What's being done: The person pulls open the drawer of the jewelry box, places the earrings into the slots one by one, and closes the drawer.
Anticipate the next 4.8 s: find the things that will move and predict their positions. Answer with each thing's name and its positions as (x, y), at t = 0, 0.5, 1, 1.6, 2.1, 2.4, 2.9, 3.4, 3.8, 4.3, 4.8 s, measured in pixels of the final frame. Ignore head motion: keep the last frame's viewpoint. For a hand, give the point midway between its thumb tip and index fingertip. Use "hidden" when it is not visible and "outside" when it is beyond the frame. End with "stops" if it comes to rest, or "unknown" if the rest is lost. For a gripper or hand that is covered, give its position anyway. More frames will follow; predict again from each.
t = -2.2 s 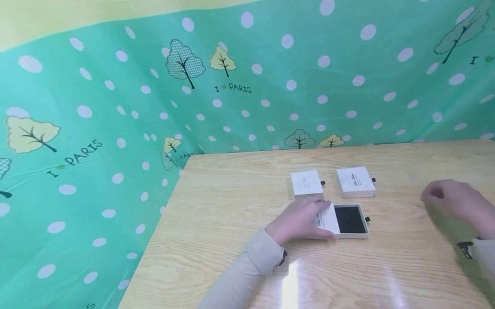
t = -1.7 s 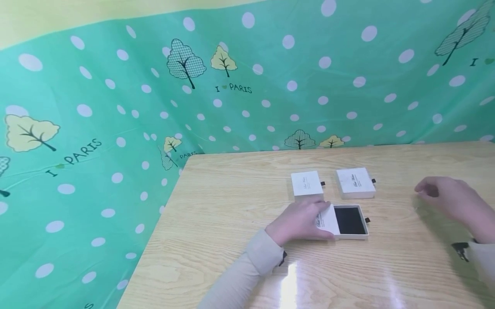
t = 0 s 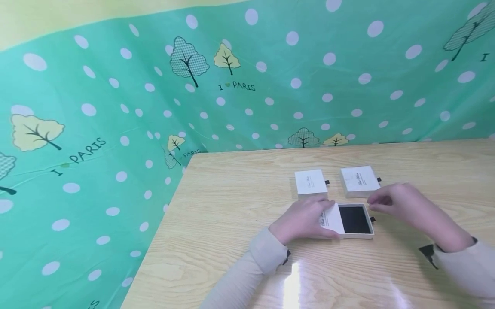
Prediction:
small silver star earring: (368, 205) (357, 212) (353, 215) (354, 216) hidden hidden hidden hidden hidden (353, 214) (353, 214)
right hand: (369, 209) (358, 216) (352, 220) (355, 221) (357, 221) (357, 220) (351, 218) (350, 216) (350, 214) (361, 206) (380, 203)

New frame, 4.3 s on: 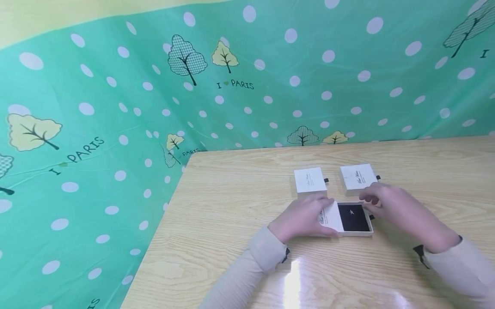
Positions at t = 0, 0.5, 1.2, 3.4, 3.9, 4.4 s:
right hand: (360, 204) (379, 201) (404, 200) unknown

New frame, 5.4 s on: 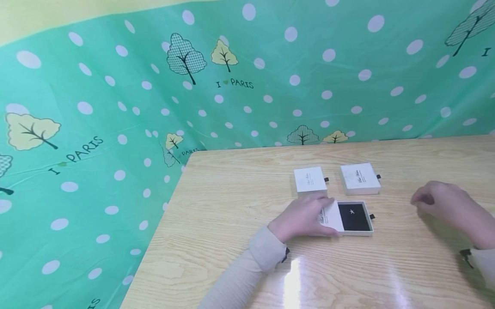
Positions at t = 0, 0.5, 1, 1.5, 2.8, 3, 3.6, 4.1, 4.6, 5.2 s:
small silver star earring: hidden hidden hidden (398, 200) (368, 203) (364, 205) hidden hidden hidden hidden
right hand: (417, 206) (415, 205) (412, 203) (403, 203) (371, 208) (366, 210) (356, 217) (353, 222) (354, 228) (353, 228)

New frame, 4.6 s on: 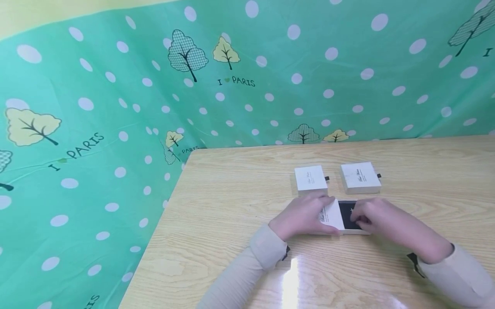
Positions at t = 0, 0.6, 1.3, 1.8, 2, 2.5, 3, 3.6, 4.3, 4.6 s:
right hand: (354, 227) (353, 227) (355, 213) (365, 205) (365, 206) (368, 211) (369, 214) (369, 220) stops

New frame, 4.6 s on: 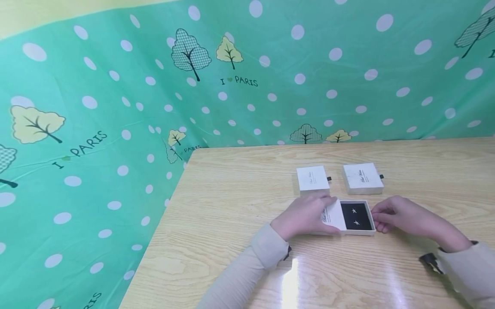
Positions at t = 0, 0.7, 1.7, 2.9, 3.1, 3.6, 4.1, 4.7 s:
white jewelry box with sliding drawer: (342, 217) (340, 218) (335, 217) (330, 214) (331, 215) (330, 215) (329, 214) (325, 216)
left hand: (338, 217) (338, 217) (337, 217) (338, 217) (337, 217) (337, 217) (337, 218) (321, 217)
right hand: (372, 223) (368, 224) (357, 224) (343, 223) (343, 223) (338, 206) (332, 213) (330, 220)

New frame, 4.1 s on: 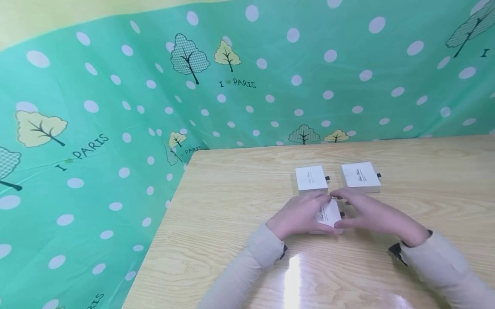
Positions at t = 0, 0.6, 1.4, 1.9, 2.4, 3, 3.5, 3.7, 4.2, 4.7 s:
white jewelry box with sliding drawer: (326, 213) (323, 215) (323, 214) (319, 213) (308, 204) (289, 195) (274, 190) (270, 188) (263, 185) (262, 185)
left hand: (335, 217) (319, 216) (320, 216) (318, 213) (303, 206) (285, 196) (269, 191) (265, 189) (259, 186) (257, 186)
right hand: (330, 211) (327, 218) (329, 217) (326, 214) (314, 207) (295, 196) (279, 191) (274, 189) (266, 188) (264, 187)

